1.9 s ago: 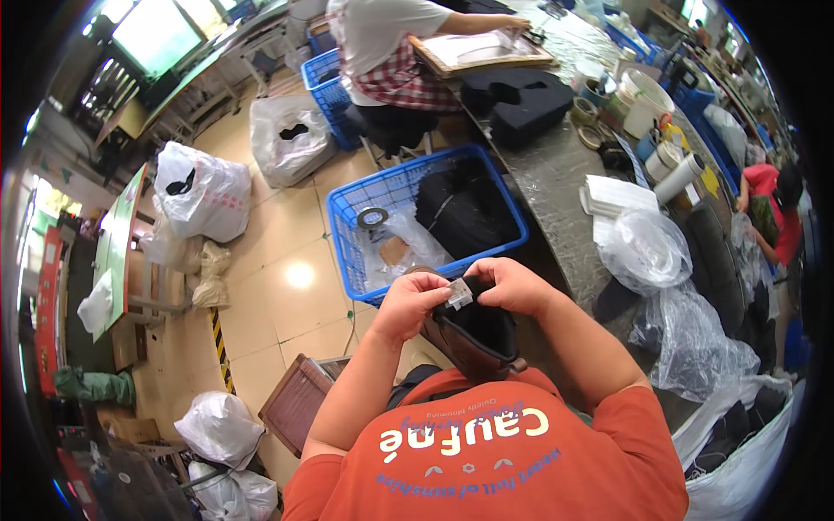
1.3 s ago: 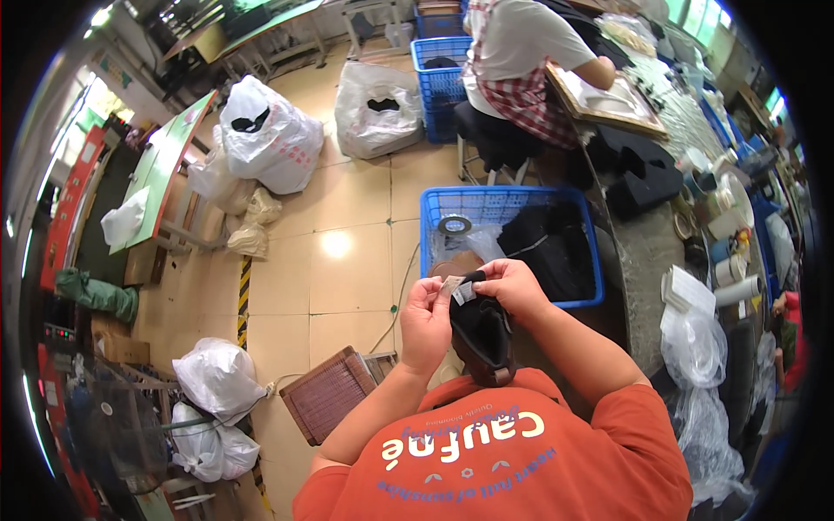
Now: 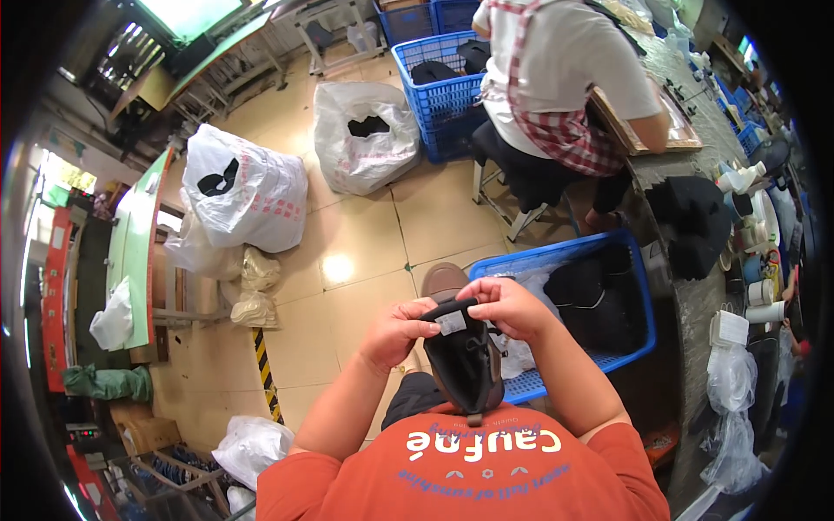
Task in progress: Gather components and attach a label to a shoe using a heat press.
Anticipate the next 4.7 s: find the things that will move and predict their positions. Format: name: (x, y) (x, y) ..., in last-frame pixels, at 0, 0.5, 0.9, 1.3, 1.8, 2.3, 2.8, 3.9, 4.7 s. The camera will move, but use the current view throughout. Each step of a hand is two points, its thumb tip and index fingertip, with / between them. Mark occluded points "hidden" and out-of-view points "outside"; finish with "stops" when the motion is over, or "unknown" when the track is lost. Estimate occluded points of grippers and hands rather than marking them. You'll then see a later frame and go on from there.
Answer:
brown lace-up shoe: (460, 346) (326, 301) (286, 227) (266, 169) (257, 158) (237, 132) (240, 116) (243, 59) (239, 66)
small white label: hidden (290, 273) (240, 235) hidden hidden hidden hidden hidden (224, 68)
left hand: (435, 331)/(441, 326) (299, 293)/(303, 285) (252, 252)/(244, 239) (258, 181)/(254, 184) (240, 172)/(245, 170) (220, 154)/(222, 150) (220, 118)/(218, 105) (238, 82)/(237, 79) (223, 72)/(222, 67)
right hand: (467, 314)/(459, 302) (338, 260)/(339, 262) (318, 181)/(318, 187) (267, 143)/(266, 142) (274, 163)/(281, 129) (245, 147)/(251, 128) (249, 124)/(252, 110) (239, 65)/(238, 61) (248, 67)/(249, 58)

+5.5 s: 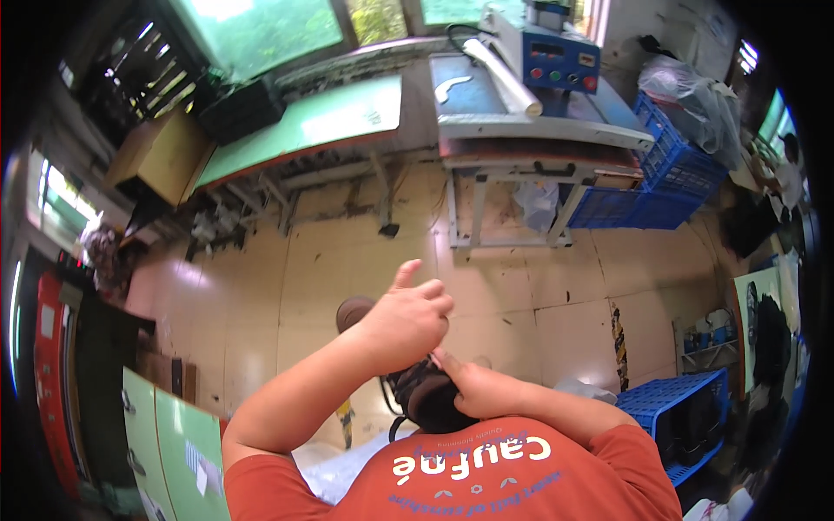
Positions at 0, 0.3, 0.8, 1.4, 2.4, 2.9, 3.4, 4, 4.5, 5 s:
brown lace-up shoe: (412, 379) (467, 283) (550, 235) (553, 216) (549, 247) (523, 215) (469, 191) (473, 193) stops
small white label: hidden hidden hidden hidden (493, 192) (492, 188) (449, 173) (443, 167) (438, 162) hidden
left hand: (428, 333)/(425, 330) (478, 145)/(461, 129) (529, 95)/(501, 82) (510, 105)/(502, 95) (490, 200)/(491, 199) (482, 198)/(496, 191) (443, 192)/(442, 186) (458, 210)/(454, 208) (437, 179)/(437, 175) (459, 214)/(458, 209)
right hand: (461, 395)/(436, 348) (505, 323)/(498, 273) (563, 277)/(581, 247) (562, 252)/(580, 232) (559, 294)/(577, 256) (536, 274)/(545, 228) (494, 252)/(478, 225) (485, 256)/(467, 230) (497, 258)/(481, 234) (497, 252)/(481, 227)

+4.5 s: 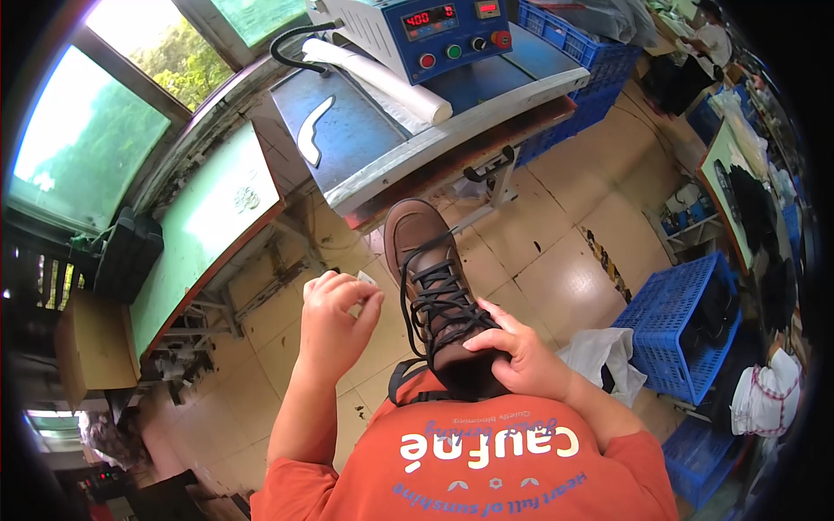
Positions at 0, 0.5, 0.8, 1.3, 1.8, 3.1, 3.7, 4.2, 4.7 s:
brown lace-up shoe: (438, 297) (436, 292) (442, 293) (461, 285) (486, 289) (468, 317) (458, 326) stops
small white label: (366, 280) hidden hidden hidden hidden (415, 269) (431, 267) (446, 283) (447, 284)
left hand: (378, 304)/(376, 301) (430, 334)/(425, 328) (422, 317)/(417, 317) (439, 321)/(407, 299) (447, 321)/(427, 323) (409, 275)/(418, 280) (425, 283)/(418, 273) (436, 285)/(425, 280) (435, 287)/(424, 281)
right hand: (497, 360)/(469, 350) (495, 354)/(466, 343) (493, 352)/(464, 341) (508, 332)/(490, 306) (505, 247)/(512, 249) (479, 267)/(464, 265) (461, 267)/(450, 277) stops

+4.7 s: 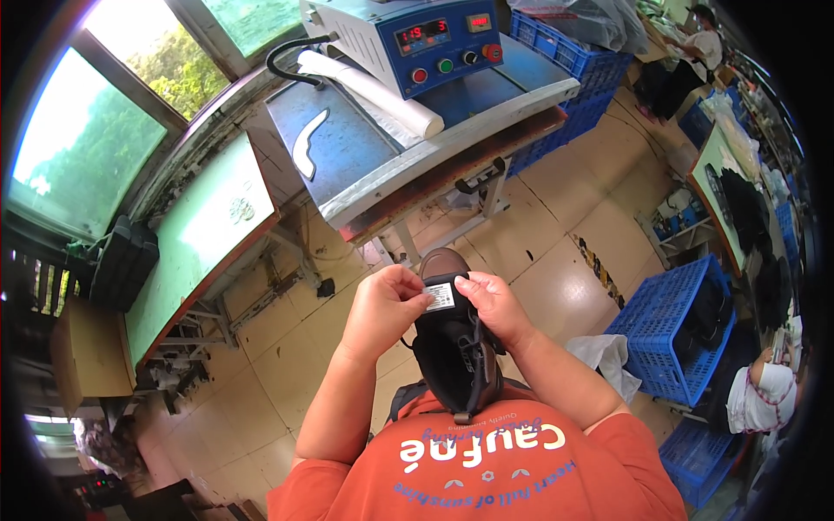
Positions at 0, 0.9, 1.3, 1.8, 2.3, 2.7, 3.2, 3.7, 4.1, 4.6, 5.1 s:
brown lace-up shoe: (456, 336) (456, 332) (457, 332) (457, 332) (457, 333) (458, 331) (460, 331) (470, 335) (481, 333) stops
small white label: (439, 296) (442, 293) (444, 297) (443, 299) (442, 299) (442, 300) (447, 298) (456, 302) (469, 300) (477, 286) (473, 284)
left hand: (428, 299)/(417, 293) (429, 294)/(424, 290) (422, 290)/(418, 287) (426, 295)/(425, 294) (426, 296)/(424, 295) (426, 296)/(424, 296) (434, 308)/(424, 286) (445, 313)/(435, 293) (456, 317)/(446, 309) (455, 297)/(455, 302) (454, 297)/(450, 296)
right hand: (457, 281)/(445, 293) (452, 288)/(443, 287) (454, 291)/(445, 289) (463, 282)/(446, 291) (462, 282)/(446, 292) (453, 297)/(447, 291) (457, 294)/(451, 291) (466, 298)/(457, 295) (480, 295)/(471, 290) (486, 283)/(475, 279) (483, 281)/(472, 275)

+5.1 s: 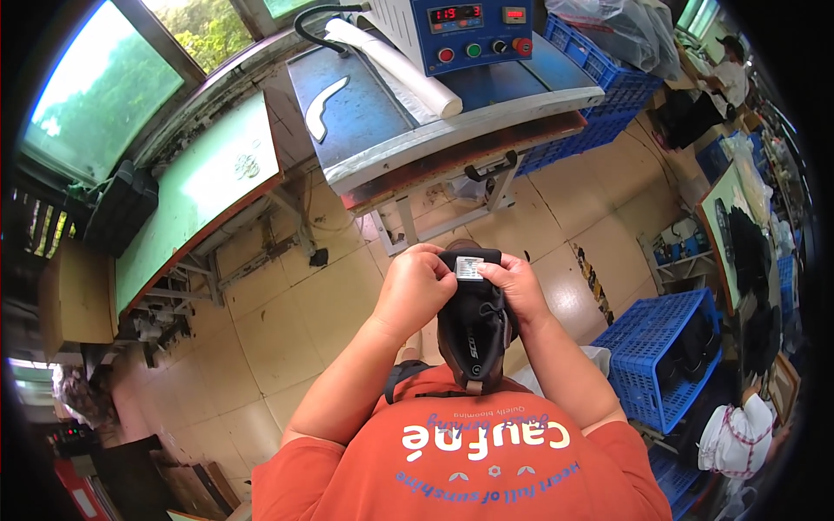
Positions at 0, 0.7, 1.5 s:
small white label: (469, 268) (465, 270) (462, 284)
right hand: (479, 267)/(469, 260) (477, 267)/(467, 261) (475, 284)/(468, 274)

